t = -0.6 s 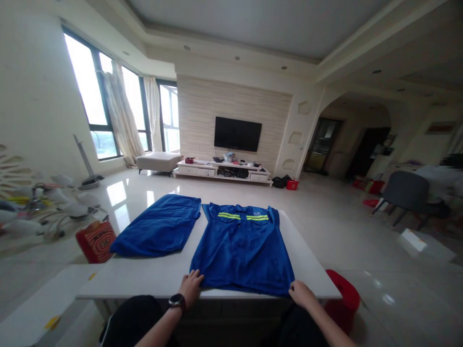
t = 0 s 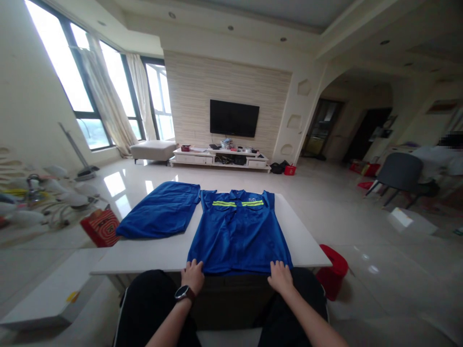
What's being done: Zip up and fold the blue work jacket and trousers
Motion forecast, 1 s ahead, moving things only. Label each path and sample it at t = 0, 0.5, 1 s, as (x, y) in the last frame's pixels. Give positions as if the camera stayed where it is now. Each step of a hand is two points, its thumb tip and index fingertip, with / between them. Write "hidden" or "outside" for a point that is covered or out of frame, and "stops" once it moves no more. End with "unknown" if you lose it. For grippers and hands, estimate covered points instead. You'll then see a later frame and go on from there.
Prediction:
left hand: (198, 273)/(203, 267) (217, 293)/(221, 288) (226, 280)/(224, 287)
right hand: (272, 276)/(271, 266) (247, 293)/(237, 274) (242, 294)/(237, 294)

